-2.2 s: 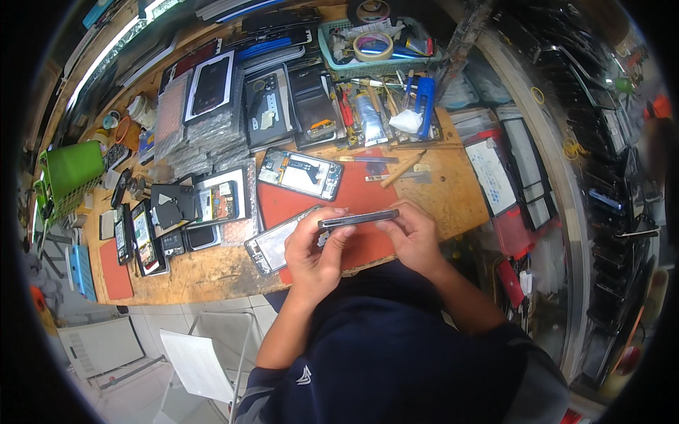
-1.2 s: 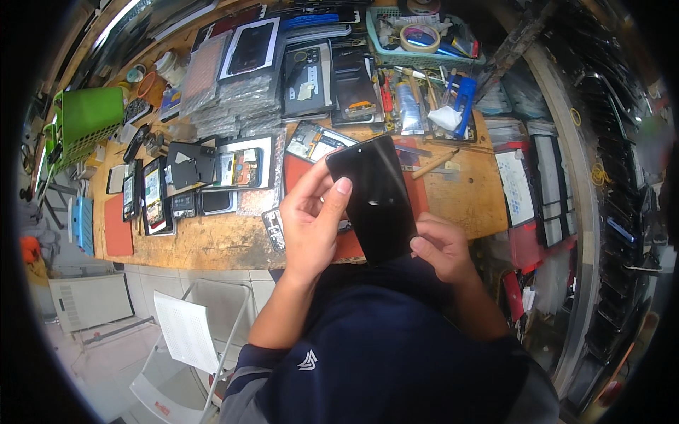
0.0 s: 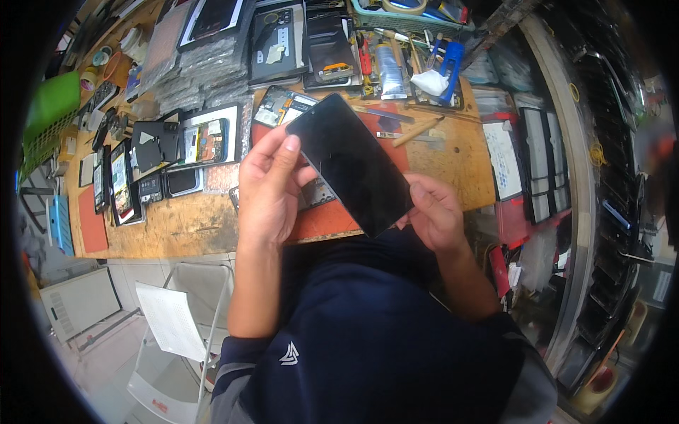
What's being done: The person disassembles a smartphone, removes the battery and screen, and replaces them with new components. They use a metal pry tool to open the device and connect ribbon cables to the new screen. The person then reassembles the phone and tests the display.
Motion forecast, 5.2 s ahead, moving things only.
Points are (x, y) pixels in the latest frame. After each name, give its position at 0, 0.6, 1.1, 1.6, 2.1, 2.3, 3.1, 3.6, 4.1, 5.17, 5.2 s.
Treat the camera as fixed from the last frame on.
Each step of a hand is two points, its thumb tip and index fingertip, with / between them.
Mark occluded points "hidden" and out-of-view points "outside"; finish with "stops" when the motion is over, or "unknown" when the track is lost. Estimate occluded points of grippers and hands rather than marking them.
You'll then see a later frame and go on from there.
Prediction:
black phone screen assembly with gray back and pale strip: (349, 165) (406, 156) (378, 172) stops
silver phone frame with copper strip: (297, 192) (281, 190) (236, 179) (286, 167) (323, 162) (319, 153) (338, 166) (345, 182) (380, 167) hidden hidden
left hand: (291, 137)/(304, 124) (277, 221)/(266, 164) (195, 198)/(273, 152) (236, 192)/(314, 150) (314, 187)/(308, 134) (333, 178)/(304, 130) (295, 169)/(298, 162) (299, 185)/(299, 160) (294, 176)/(285, 165) (276, 180)/(277, 162) (270, 185)/(269, 166)
right hand: (418, 184)/(393, 174) (442, 190)/(439, 182) (373, 225)/(379, 203) (315, 256)/(312, 225) (340, 224)/(343, 201) (349, 213)/(354, 197) (369, 197)/(387, 150) (385, 190)/(387, 166) (420, 160)/(416, 146) (628, 75)/(618, 56) (631, 75)/(622, 54)

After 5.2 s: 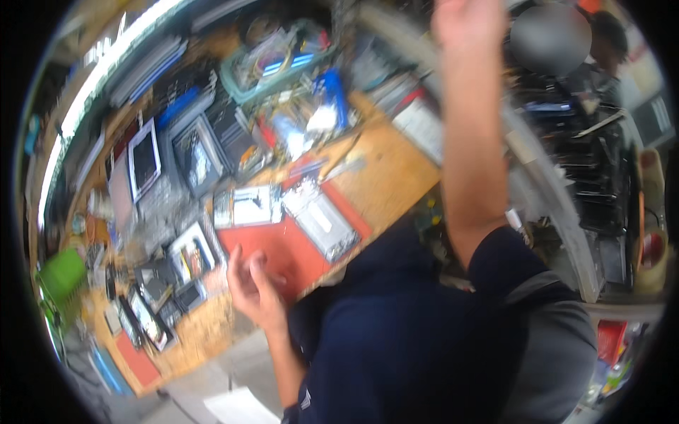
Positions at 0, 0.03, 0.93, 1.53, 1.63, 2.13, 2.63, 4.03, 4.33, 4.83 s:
black phone screen assembly with gray back and pale strip: (320, 219) (320, 219) (338, 193) (343, 182) (342, 185) (354, 177) (328, 189) (276, 244) stops
open phone chassis with exposed circuitry: (248, 206) (248, 206) (248, 206) (247, 204) (246, 203) (260, 208) (192, 240) (197, 161) stops
flat metal pry tool: (338, 166) (338, 166) (338, 166) (338, 166) (338, 166) hidden hidden (329, 173) (323, 175) (309, 182)
left hand: (251, 259)/(246, 246) (250, 265)/(243, 251) (269, 243)/(259, 222) (250, 231)/(245, 182) (249, 230)/(246, 183) (268, 235)/(258, 186) (213, 258)/(182, 229) (299, 253)/(270, 221) (314, 261)/(275, 222) (312, 257)/(277, 221)
right hand: outside outside (360, 228)/(354, 184) (398, 190)/(355, 191) (397, 196)/(355, 192) (417, 187)/(368, 174) (377, 203)/(332, 184) (342, 165)/(340, 160) (323, 183)/(322, 176) (299, 206)/(299, 205)

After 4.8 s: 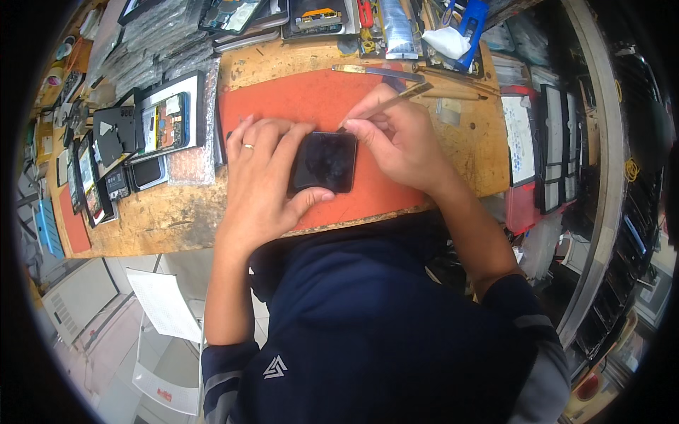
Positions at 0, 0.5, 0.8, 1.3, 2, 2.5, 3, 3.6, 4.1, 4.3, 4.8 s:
black phone screen assembly with gray back and pale strip: (297, 160) (294, 162) (289, 166) (286, 173) (287, 171) (292, 166) (293, 167) (291, 172) (287, 176) (285, 174) (296, 188)
flat metal pry tool: (386, 104) (384, 119) (378, 98) (385, 131) (407, 141) (402, 127) (396, 166) (374, 97) (380, 135) (396, 234) (385, 253)
left hand: (329, 195)/(311, 127) (334, 200)/(305, 128) (329, 197)/(313, 152) (323, 200)/(323, 178) (328, 200)/(318, 159) (334, 200)/(320, 135) (336, 200)/(321, 135) (330, 199)/(323, 164) (329, 202)/(329, 181) (327, 201)/(327, 182) (311, 200)/(288, 177)
right hand: (350, 124)/(351, 122) (344, 133)/(355, 130) (341, 134)/(346, 133) (347, 168)/(354, 167) (351, 159)/(358, 157) (353, 144)/(360, 142) (354, 150)/(360, 146) (340, 151)/(349, 149) (345, 174)/(352, 171) (358, 197)/(360, 194) (362, 217)/(364, 221)

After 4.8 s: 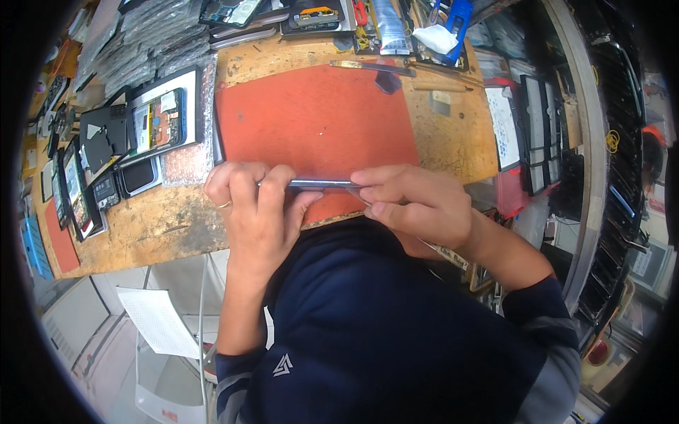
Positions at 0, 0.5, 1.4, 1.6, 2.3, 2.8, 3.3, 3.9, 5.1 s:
black phone screen assembly with gray back and pale strip: (294, 185) (294, 186) (289, 170) (290, 171) (291, 162) (291, 164) (289, 165) (294, 166) hidden
flat metal pry tool: (408, 229) (418, 220) (399, 153) (415, 155) (336, 85) (334, 86) (334, 86) (336, 83) hidden
translucent needle-tip squeeze bottle: hidden hidden hidden hidden hidden (55, 130) (462, 125) (462, 139) (456, 138)
left hand: (312, 195)/(290, 172) (311, 194)/(292, 173) (316, 185)/(293, 152) (316, 185)/(296, 150) (240, 131)/(211, 105) (76, 103)/(66, 116) (297, 204)/(282, 123) (288, 198)/(282, 134) unknown
right hand: (369, 205)/(375, 206) (367, 199)/(376, 198) (353, 155)/(367, 160) (356, 159)/(374, 159) (365, 108)/(358, 95) (405, 135)/(398, 120) (429, 118)/(430, 110) (417, 138)/(431, 121) (420, 135)/(431, 124)

